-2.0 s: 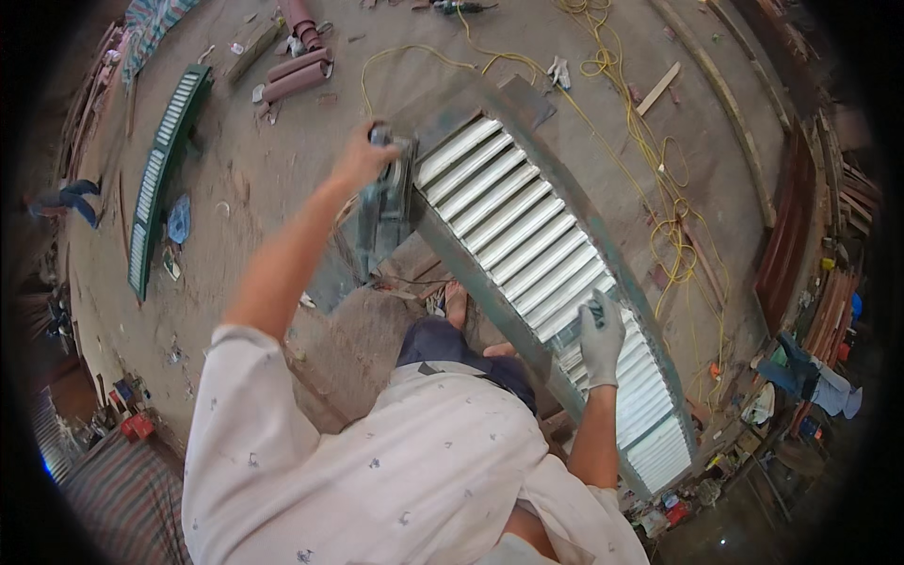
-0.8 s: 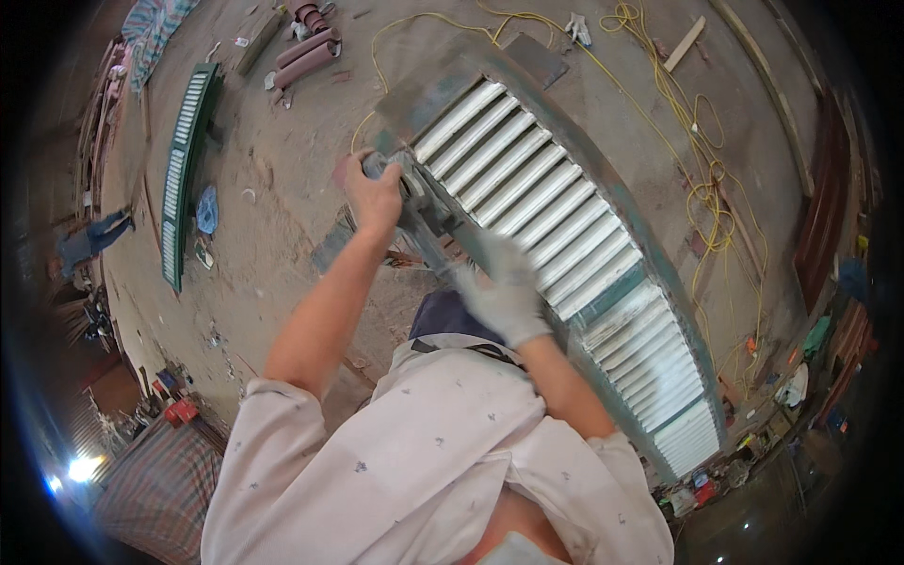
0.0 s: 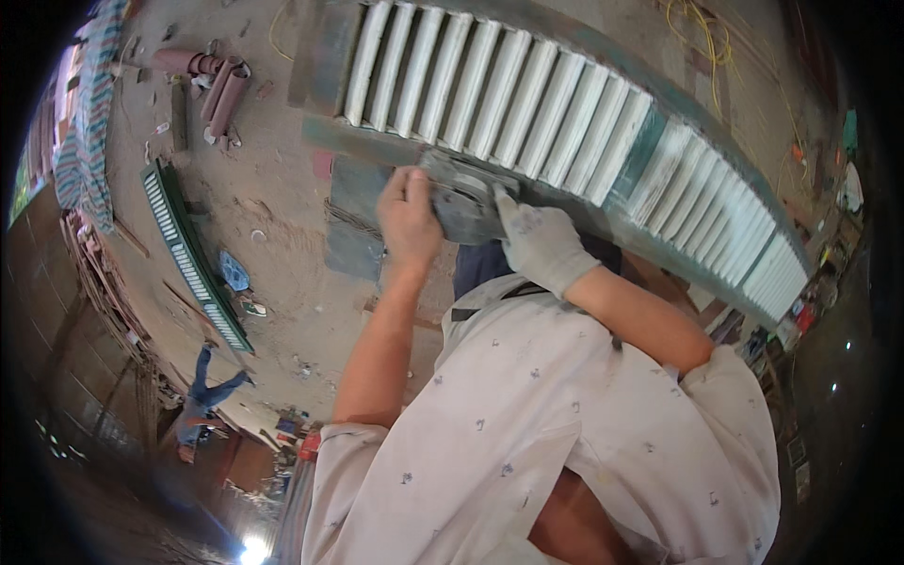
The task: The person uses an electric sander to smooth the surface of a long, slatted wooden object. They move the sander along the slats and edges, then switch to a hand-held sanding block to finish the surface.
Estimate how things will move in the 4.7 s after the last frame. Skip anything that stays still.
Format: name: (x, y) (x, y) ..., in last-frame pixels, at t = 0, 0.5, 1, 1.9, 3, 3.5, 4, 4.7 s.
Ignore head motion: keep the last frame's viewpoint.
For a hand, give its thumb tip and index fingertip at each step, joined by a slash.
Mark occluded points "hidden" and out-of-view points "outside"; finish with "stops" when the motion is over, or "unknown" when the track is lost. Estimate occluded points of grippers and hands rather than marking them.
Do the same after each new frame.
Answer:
gray-green electric sander: (463, 202) (338, 171) (313, 146) (295, 137) (430, 189) (492, 211) (550, 232) (571, 252)
left hand: (417, 173)/(427, 180) (283, 139)/(296, 143) (281, 108)/(282, 106) (252, 109)/(259, 103) (378, 158)/(381, 180) (443, 178)/(445, 197) (519, 205)/(516, 221) (536, 249)/(530, 271)
right hand: (512, 231)/(502, 190) (367, 224)/(374, 177) (329, 183)/(340, 157) (321, 184)/(328, 157) (472, 227)/(463, 180) (527, 248)/(518, 200) (580, 270)/(573, 220) (617, 256)/(589, 234)

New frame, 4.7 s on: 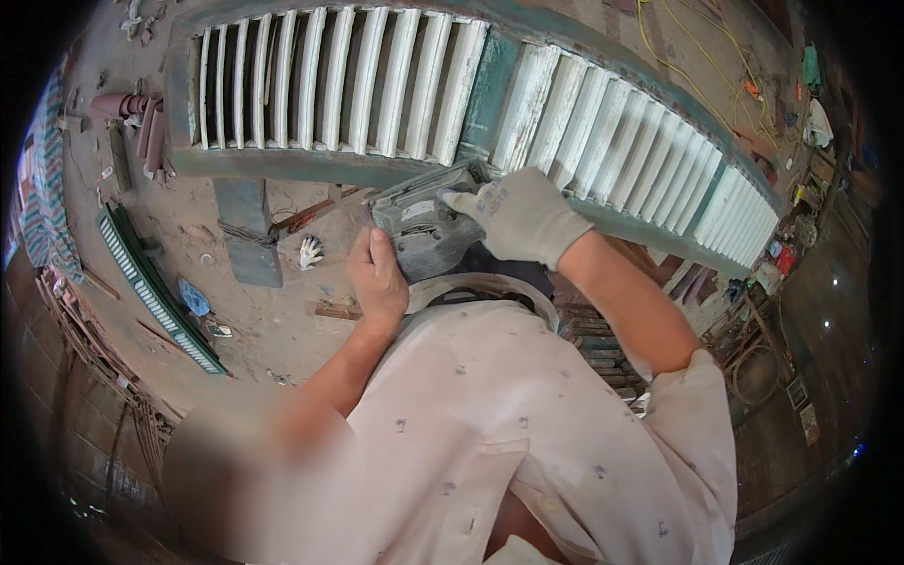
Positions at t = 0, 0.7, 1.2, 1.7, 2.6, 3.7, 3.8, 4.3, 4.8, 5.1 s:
gray-green electric sander: (428, 223) (444, 229) (453, 224) (440, 232) (452, 234) (414, 200) (382, 200) (217, 191) (221, 191) (226, 191)
left hand: (376, 228)/(385, 253) (399, 218)/(401, 246) (400, 217)/(404, 247) (387, 248)/(405, 269) (410, 230)/(418, 246) (372, 189)/(365, 188) (339, 186)/(336, 188) (177, 182)/(187, 178) (182, 181)/(194, 174) (180, 183)/(198, 174)
right hand: (491, 218)/(455, 198) (509, 237)/(477, 204) (515, 225)/(479, 202) (503, 213)/(462, 201) (502, 248)/(483, 209) (454, 236)/(449, 182) (428, 238)/(422, 182) (243, 217)/(228, 169) (248, 219)/(234, 167) (262, 206)/(246, 168)

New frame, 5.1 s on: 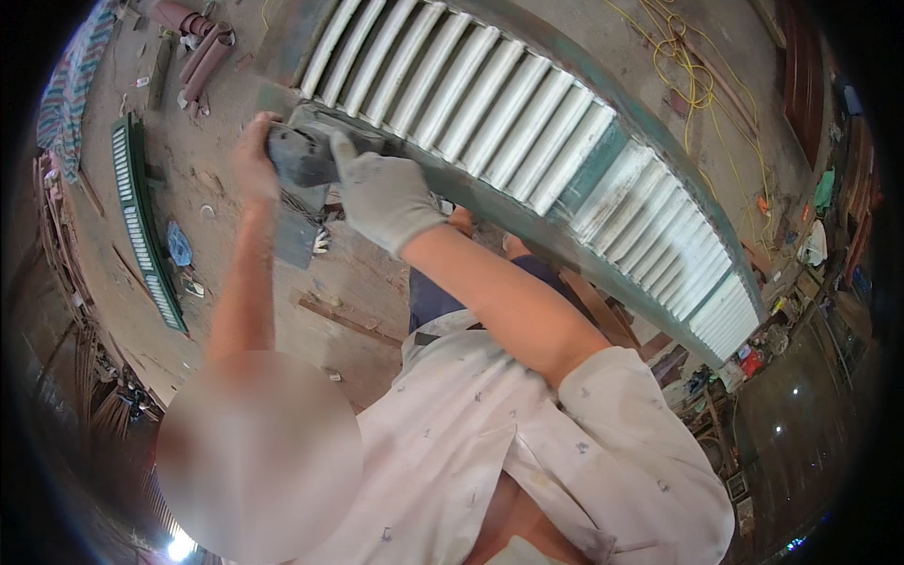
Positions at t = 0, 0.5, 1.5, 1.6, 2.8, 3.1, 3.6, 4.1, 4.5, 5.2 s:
gray-green electric sander: (314, 151) (559, 274) (578, 291) (580, 289) outside outside (258, 50) (280, 29) (286, 23) (296, 13)
left hand: (262, 120)/(282, 119) (541, 253)/(534, 249) (573, 260)/(561, 255) (580, 257)/(565, 250) (352, 63)/(315, 54) (349, 60)/(304, 55) (292, 90)/(252, 104) (270, 67)/(248, 33) outside (294, 40)/(261, 24)
right hand: (356, 184)/(351, 138) (578, 305)/(581, 252) (567, 316)/(595, 262) (568, 315)/(597, 259) outside outside (267, 53)/(242, 44) outside (614, 111)/(645, 101) (607, 113)/(635, 99)

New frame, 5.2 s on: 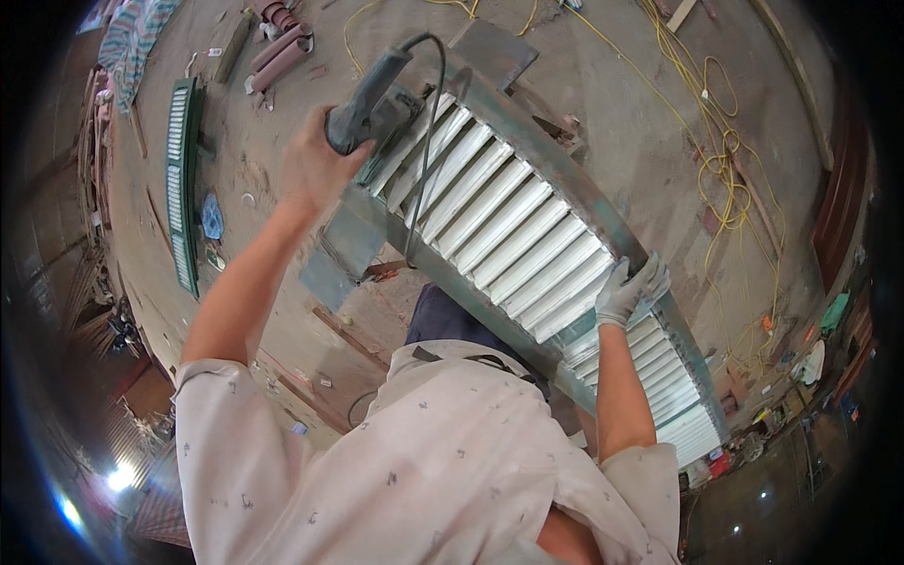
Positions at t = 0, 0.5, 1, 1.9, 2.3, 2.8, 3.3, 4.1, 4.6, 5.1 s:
gray-green electric sander: (374, 110) (476, 34) (393, 50) (460, 36) (367, 87) (378, 102) (386, 77) (377, 76) (476, 39) (544, 98)
left hand: (369, 142)/(340, 111) (467, 43)/(452, 3) (391, 56)/(360, 13) (444, 45)/(426, 2) (358, 106)/(322, 74) (369, 127)/(334, 96) (385, 100)/(348, 67) (381, 85)/(342, 55) (478, 45)/outside (552, 103)/(542, 59)
right hand: (626, 258)/(655, 251) (625, 259)/(655, 250) (626, 259)/(656, 250) (627, 260)/(658, 251) (624, 260)/(656, 250) (624, 261)/(655, 252) (628, 258)/(658, 250) (628, 258)/(656, 250) (625, 256)/(657, 248) (551, 115)/(584, 54)

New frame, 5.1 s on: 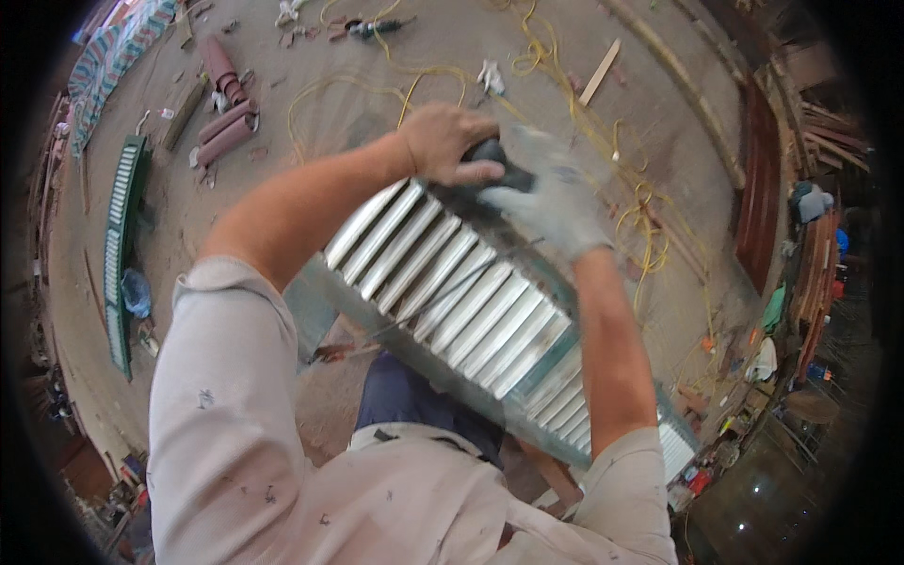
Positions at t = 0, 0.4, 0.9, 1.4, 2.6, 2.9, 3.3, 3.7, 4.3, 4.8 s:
gray-green electric sander: (492, 172) (403, 131) (509, 202) (428, 152) (516, 224) (583, 293) (547, 257) (549, 259) (432, 154) (491, 211)
left hand: (500, 175)/(489, 140) (354, 224)/(324, 207) (360, 241)/(328, 213) (366, 241)/(336, 210) (352, 233)/(324, 206) (350, 233)/(319, 207) (379, 264)/(335, 238) (411, 289)/(368, 261) stops
right hand: (498, 186)/(524, 133) (405, 148)/(419, 100) (515, 215)/(528, 166) (417, 146)/(434, 102) (511, 238)/(532, 191) (585, 312)/(604, 269) (542, 278)/(559, 238) (553, 276)/(574, 235) (413, 155)/(445, 117) (490, 224)/(512, 178)

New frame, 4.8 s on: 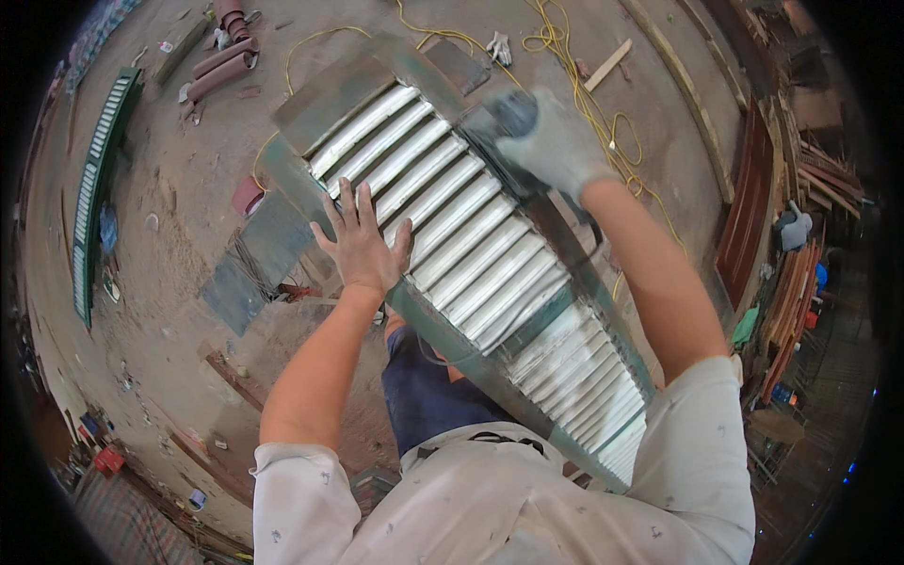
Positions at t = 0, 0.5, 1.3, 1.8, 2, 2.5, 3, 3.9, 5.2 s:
gray-green electric sander: (508, 134) (440, 65) (585, 229) (607, 274) (590, 240) (603, 251) (609, 263) (611, 259) (621, 263)
right hand: (509, 143)/(535, 107) (418, 57)/(450, 31) (586, 250)/(610, 204) (606, 289)/(633, 250) (585, 258)/(612, 216) (596, 257)/(630, 231) (601, 260)/(632, 240) (605, 259)/(640, 236) (612, 274)/(649, 234)

